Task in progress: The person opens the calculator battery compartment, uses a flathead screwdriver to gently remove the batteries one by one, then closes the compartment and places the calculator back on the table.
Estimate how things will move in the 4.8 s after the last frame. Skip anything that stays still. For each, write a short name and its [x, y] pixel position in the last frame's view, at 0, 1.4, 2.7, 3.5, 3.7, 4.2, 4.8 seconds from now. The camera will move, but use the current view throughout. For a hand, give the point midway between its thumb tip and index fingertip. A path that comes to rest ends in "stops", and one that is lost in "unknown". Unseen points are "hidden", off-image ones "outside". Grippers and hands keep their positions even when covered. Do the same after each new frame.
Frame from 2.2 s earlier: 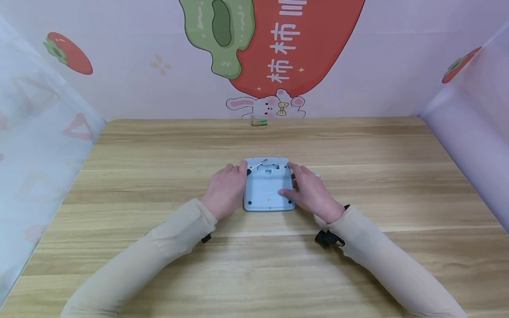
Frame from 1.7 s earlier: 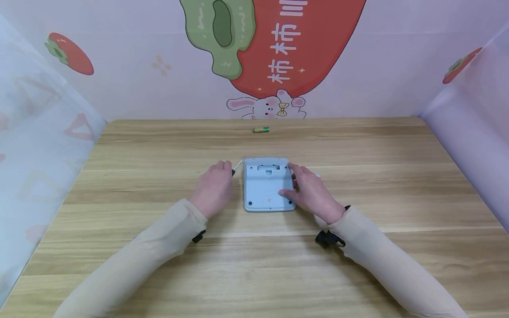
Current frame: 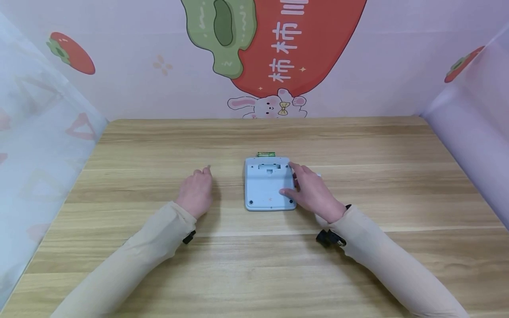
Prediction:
left hand: [203, 182] [208, 184] [253, 178] [259, 180] stops
right hand: [286, 177] [286, 177] [286, 177] [287, 178] [288, 178] [297, 174] [306, 179]

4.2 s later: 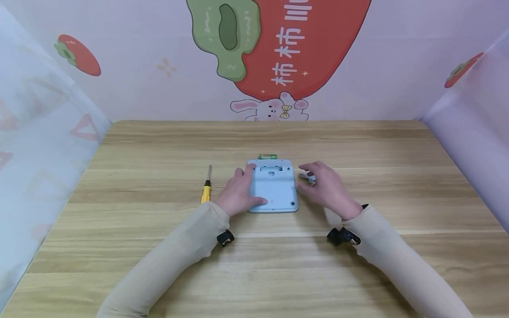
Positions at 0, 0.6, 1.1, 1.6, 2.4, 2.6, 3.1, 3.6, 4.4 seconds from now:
light blue battery cover: [308, 178] [308, 177] [309, 177] [307, 171] [287, 168] [283, 168] [274, 169] [269, 169] [268, 168]
right hand: [299, 176] [308, 181] [309, 180] [307, 173] [284, 170] [280, 170] [271, 172] stops

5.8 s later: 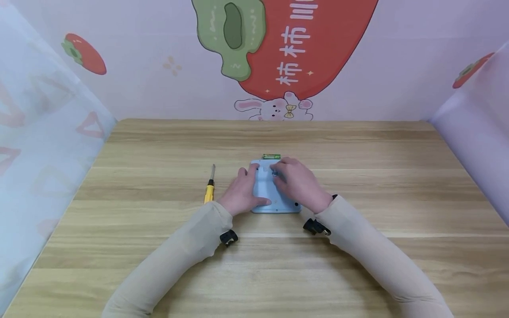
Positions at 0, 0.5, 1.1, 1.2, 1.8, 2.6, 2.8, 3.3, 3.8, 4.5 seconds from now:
left hand: [264, 182] [264, 183] [260, 181] [259, 180] [256, 175] [252, 163] [252, 166] [257, 171] [261, 170] [264, 170]
right hand: [273, 173] [285, 174] [285, 174] [286, 174] [285, 173] [281, 170] [281, 170] [278, 169] [277, 167] [275, 164]

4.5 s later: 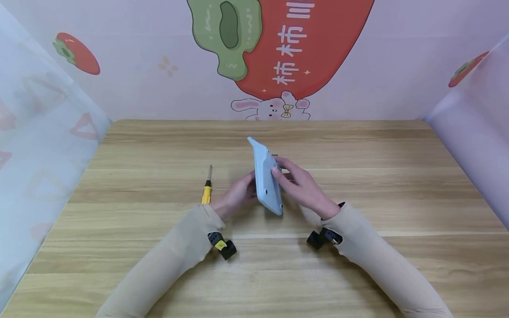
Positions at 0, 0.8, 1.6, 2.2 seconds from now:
right hand: [273, 164] [275, 160] [286, 156] [291, 157]

